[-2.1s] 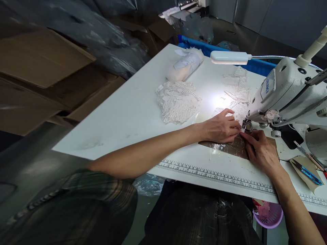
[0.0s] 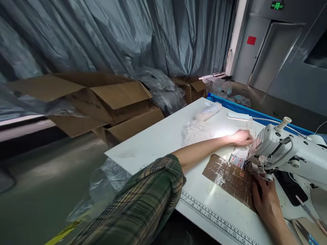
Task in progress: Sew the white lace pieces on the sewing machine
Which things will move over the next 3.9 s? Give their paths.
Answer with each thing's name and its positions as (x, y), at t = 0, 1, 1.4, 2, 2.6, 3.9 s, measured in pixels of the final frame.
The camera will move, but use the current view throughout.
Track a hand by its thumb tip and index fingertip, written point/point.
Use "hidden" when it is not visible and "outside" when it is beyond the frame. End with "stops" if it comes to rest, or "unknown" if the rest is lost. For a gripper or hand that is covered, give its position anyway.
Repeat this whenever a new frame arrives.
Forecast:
white lace piece: hidden (200, 137) (212, 167) (218, 173) (222, 206) (229, 168)
left hand: (250, 141)/(248, 142) (200, 145)/(198, 144) (217, 154)/(217, 152) (230, 171)/(226, 167) (230, 176)/(238, 172) (239, 180)/(242, 179)
right hand: (254, 183)/(251, 174) (253, 184)/(252, 176) (253, 184)/(252, 176) (248, 189)/(244, 179) (234, 202)/(227, 203) (242, 183)/(238, 181)

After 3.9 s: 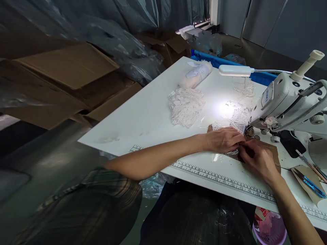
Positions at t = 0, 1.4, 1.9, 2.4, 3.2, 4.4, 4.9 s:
white lace piece: (229, 135) (232, 138) (231, 139) (232, 138) (233, 129) (234, 128) (235, 127)
left hand: (241, 144)/(243, 143) (240, 145)/(239, 146) (239, 144)/(238, 145) (241, 141)/(239, 140) (240, 137)/(242, 139) stops
right hand: (243, 147)/(240, 146) (249, 146)/(242, 138) (249, 150)/(240, 144) (247, 152)/(239, 145) (247, 151)/(240, 142) stops

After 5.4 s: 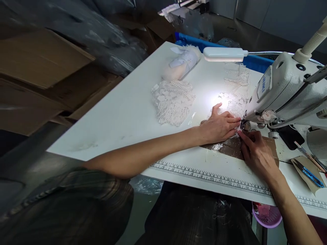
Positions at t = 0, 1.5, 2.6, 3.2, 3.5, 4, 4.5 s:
left hand: (237, 129)/(240, 128) (237, 131)/(239, 131) (238, 127)/(238, 130) (237, 131)/(237, 135) (237, 132)/(237, 134) stops
right hand: (243, 142)/(237, 132) (252, 139)/(248, 130) (249, 139)/(244, 128) (249, 140)/(242, 130) (257, 137)/(250, 126) (254, 136)/(250, 126) (247, 142)/(239, 133)

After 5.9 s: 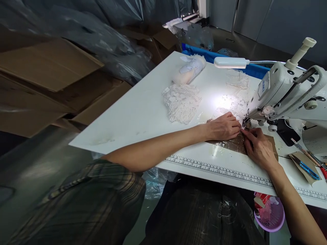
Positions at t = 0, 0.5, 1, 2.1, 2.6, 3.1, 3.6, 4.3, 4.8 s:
white lace piece: (233, 116) (233, 115) (234, 112) (234, 110) (233, 113) (222, 123) (222, 121) (227, 101) (232, 105)
left hand: (239, 131)/(236, 132) (238, 131)/(236, 132) (237, 132)/(236, 128) (238, 131)/(242, 122) (241, 115)/(238, 119) (232, 114)/(234, 116) (233, 115)/(227, 120) (222, 112)/(217, 106) (185, 108)/(182, 112)
right hand: (246, 138)/(240, 130) (246, 137)/(241, 129) (245, 137)/(241, 129) (256, 134)/(254, 130) (256, 135)/(253, 131) (255, 135)/(251, 131) (253, 137)/(250, 133) (253, 140)/(250, 135) (251, 141)/(247, 135)

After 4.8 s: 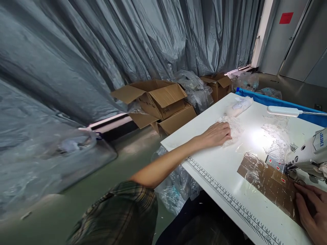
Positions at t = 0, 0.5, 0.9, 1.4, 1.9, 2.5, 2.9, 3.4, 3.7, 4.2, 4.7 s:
white lace piece: (231, 133) (249, 170) (258, 179) (267, 213) (263, 183) (266, 191) (263, 185) (263, 169) (263, 169) (269, 169) (269, 171)
left hand: (231, 137)/(227, 139) (256, 159)/(252, 156) (268, 173)/(264, 173) (279, 190)/(278, 187) (273, 177)/(277, 178) (281, 187)/(283, 185) (283, 173)/(273, 175) (283, 159)/(282, 158) (282, 159)/(278, 159) (276, 180)/(273, 182) (276, 182)/(267, 185)
right hand: (297, 195)/(291, 184) (295, 194)/(289, 183) (297, 195)/(287, 184) (282, 216)/(267, 199) (300, 184)/(291, 178) (284, 194)/(279, 195) (276, 188)/(278, 194) (286, 190)/(275, 178) (291, 192)/(278, 172) (296, 196)/(285, 189) (290, 199)/(276, 187)

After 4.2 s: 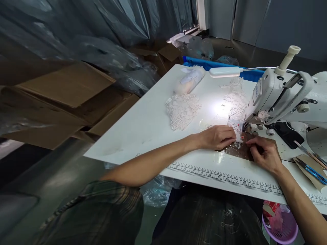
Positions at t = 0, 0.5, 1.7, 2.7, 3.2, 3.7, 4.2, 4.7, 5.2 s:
white lace piece: (229, 133) (229, 136) (229, 136) (230, 138) (231, 139) (233, 127) stops
left hand: (234, 140)/(234, 143) (235, 142)/(231, 147) (235, 145)/(237, 146) (236, 142)/(237, 137) (237, 145)/(238, 137) (238, 137)/(240, 134) (237, 136)/(243, 133) (237, 136)/(242, 133) (238, 135)/(240, 136)
right hand: (251, 146)/(243, 144) (247, 150)/(237, 146) (249, 144)/(240, 137) (246, 151)/(235, 145) (246, 151)/(236, 146) (245, 148)/(236, 140) stops

